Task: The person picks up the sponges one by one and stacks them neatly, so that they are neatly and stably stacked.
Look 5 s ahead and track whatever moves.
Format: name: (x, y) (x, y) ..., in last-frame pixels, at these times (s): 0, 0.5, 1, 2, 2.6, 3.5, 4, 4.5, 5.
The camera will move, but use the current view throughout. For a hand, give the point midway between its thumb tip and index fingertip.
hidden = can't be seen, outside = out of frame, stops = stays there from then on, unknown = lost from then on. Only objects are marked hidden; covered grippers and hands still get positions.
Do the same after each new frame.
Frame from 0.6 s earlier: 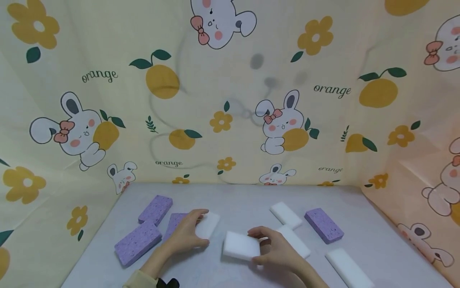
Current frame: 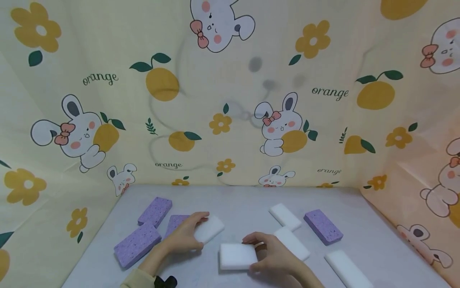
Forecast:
white sponge: (238, 256) (237, 261) (236, 260) (236, 256) (238, 265) stops
white sponge: (208, 230) (210, 232) (211, 231) (220, 229) (237, 246) (237, 251) stops
left hand: (213, 228) (215, 229) (216, 227) (224, 229) (238, 243) (237, 247) stops

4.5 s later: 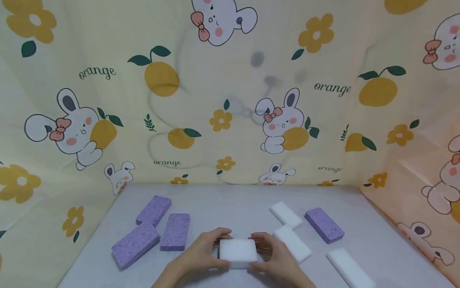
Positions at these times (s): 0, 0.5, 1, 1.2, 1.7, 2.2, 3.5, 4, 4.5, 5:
right hand: (256, 250) (259, 248) (292, 234) (299, 235) (301, 239) (300, 240) (300, 245) stops

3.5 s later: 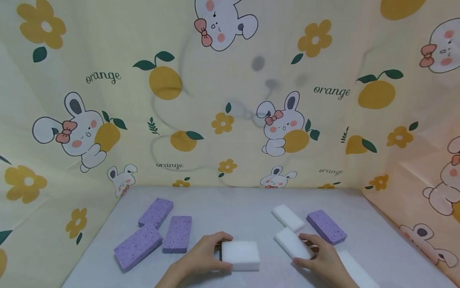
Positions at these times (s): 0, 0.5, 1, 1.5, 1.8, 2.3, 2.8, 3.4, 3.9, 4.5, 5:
white sponge: (293, 245) (292, 245) (291, 245) (289, 246) (288, 246) (286, 246) (281, 246) (248, 248) (240, 249) stops
right hand: (302, 247) (302, 246) (301, 246) (300, 246) (298, 246) (296, 247) (292, 246) (260, 247) (252, 246) stops

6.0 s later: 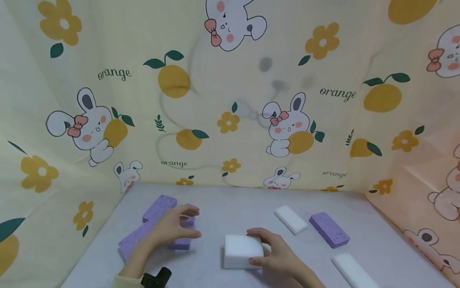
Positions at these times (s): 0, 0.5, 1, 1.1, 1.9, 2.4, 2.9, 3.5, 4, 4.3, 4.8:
purple sponge: (135, 241) (135, 241) (147, 237) (147, 237) (149, 235) (153, 234) (159, 232) (185, 232) (224, 230) (236, 229) (244, 237)
left hand: (208, 222) (175, 209) (160, 227) (159, 228) (160, 225) (164, 225) (171, 225) (194, 227) (233, 227) (247, 227) (255, 234)

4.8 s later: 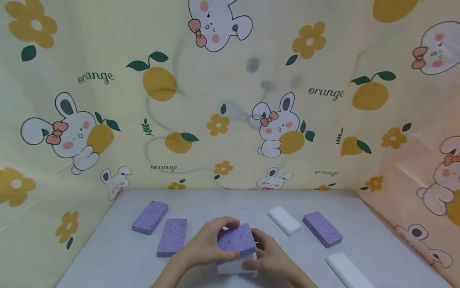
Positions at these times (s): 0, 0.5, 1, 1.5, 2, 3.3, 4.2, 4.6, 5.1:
left hand: (247, 238) (238, 240) stops
right hand: (248, 246) (249, 246) (249, 247) (248, 248) (248, 248) (341, 244) (342, 257) stops

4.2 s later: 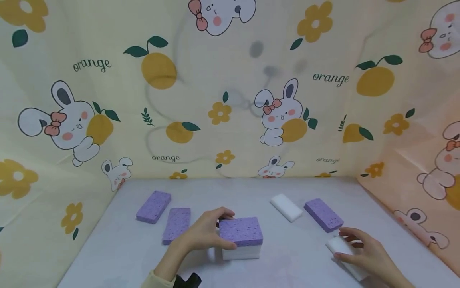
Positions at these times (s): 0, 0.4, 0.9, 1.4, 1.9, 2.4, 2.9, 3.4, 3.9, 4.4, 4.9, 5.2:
white sponge: (347, 257) (346, 255) (345, 255) (345, 254) (343, 253) (341, 252) (330, 248) (307, 234) (261, 226) (239, 230) stops
right hand: (343, 242) (345, 244) (344, 243) (344, 244) (343, 244) (341, 241) (329, 241) (305, 227) (262, 223) (240, 231) stops

